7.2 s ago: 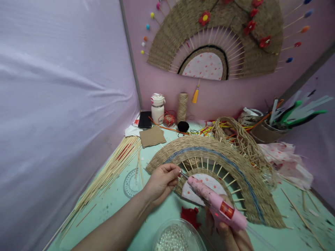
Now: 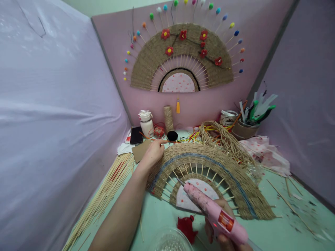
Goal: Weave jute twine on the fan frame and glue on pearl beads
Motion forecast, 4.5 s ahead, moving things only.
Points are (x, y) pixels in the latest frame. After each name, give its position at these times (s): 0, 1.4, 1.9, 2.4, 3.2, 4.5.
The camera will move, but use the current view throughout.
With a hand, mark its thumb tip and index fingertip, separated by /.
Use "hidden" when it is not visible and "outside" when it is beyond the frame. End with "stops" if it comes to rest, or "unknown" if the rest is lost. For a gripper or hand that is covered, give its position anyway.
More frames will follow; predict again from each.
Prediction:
pink hot glue gun: (216, 214) hidden hidden (214, 206) outside (203, 138)
small white pearl bead: hidden hidden hidden hidden (158, 131) (173, 138)
left hand: (162, 145)/(168, 141) (163, 145)/(168, 140) (163, 140)/(166, 136) (142, 135)/(140, 129) (154, 131)/(155, 127) (171, 140)/(169, 137)

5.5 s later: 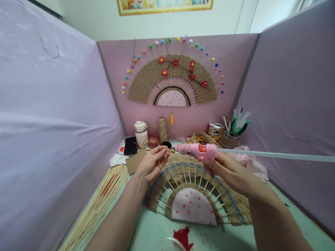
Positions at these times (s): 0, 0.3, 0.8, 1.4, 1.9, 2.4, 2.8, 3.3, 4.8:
right hand: (203, 157)/(212, 173) (203, 158)/(210, 174) (201, 158)/(210, 174) (199, 157)/(204, 170) stops

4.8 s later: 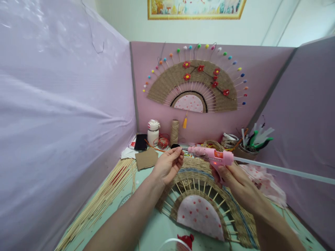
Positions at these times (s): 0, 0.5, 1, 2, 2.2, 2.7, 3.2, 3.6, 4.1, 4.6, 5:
pink hot glue gun: (214, 155) (213, 156) (216, 157) stops
left hand: (181, 149)/(181, 150) (182, 149)/(181, 150) (179, 146)/(178, 147) (164, 157)/(163, 159) (165, 157)/(164, 160) (165, 158)/(164, 160) (164, 158)/(164, 160) (164, 159)/(165, 160) (166, 163)/(165, 160) stops
right hand: (217, 165)/(217, 179) (217, 165)/(218, 181) (220, 165)/(219, 180) (224, 165)/(221, 175) stops

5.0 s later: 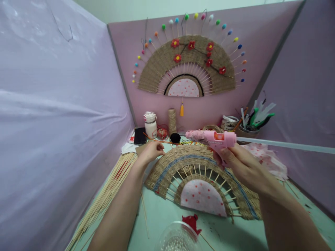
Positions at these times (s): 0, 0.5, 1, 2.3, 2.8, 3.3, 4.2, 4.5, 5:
pink hot glue gun: (214, 139) (214, 138) (215, 138) (300, 130) (332, 129) (299, 135) (225, 133) (213, 136) (201, 143)
left hand: (165, 153)/(164, 150) (165, 153)/(163, 151) (165, 153)/(164, 151) outside outside outside (164, 139)/(165, 136) (167, 143)/(167, 138) (166, 141)/(167, 140)
right hand: (219, 148)/(218, 160) (220, 148)/(218, 160) (220, 148)/(219, 160) (315, 147)/(271, 156) outside/(317, 172) (310, 155)/(289, 171) (227, 143)/(226, 156) (217, 146)/(216, 159) (205, 151)/(208, 163)

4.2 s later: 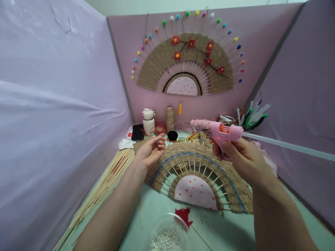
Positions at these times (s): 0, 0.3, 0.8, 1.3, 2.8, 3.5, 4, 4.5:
pink hot glue gun: (218, 131) (207, 133) (196, 140) (195, 140) (194, 140) (198, 139) (191, 144) (190, 142)
left hand: (161, 136)/(162, 133) (163, 139)/(164, 134) (163, 138)/(164, 137) (162, 138)/(163, 137) (164, 140)/(164, 136) (163, 136)/(163, 138) (162, 135)/(161, 139) (162, 135)/(161, 140)
right hand: (219, 140)/(218, 153) (210, 143)/(209, 155) (199, 148)/(201, 159) (198, 148)/(199, 159) (197, 148)/(199, 160) (200, 146)/(202, 158) (193, 150)/(195, 163) (192, 150)/(193, 163)

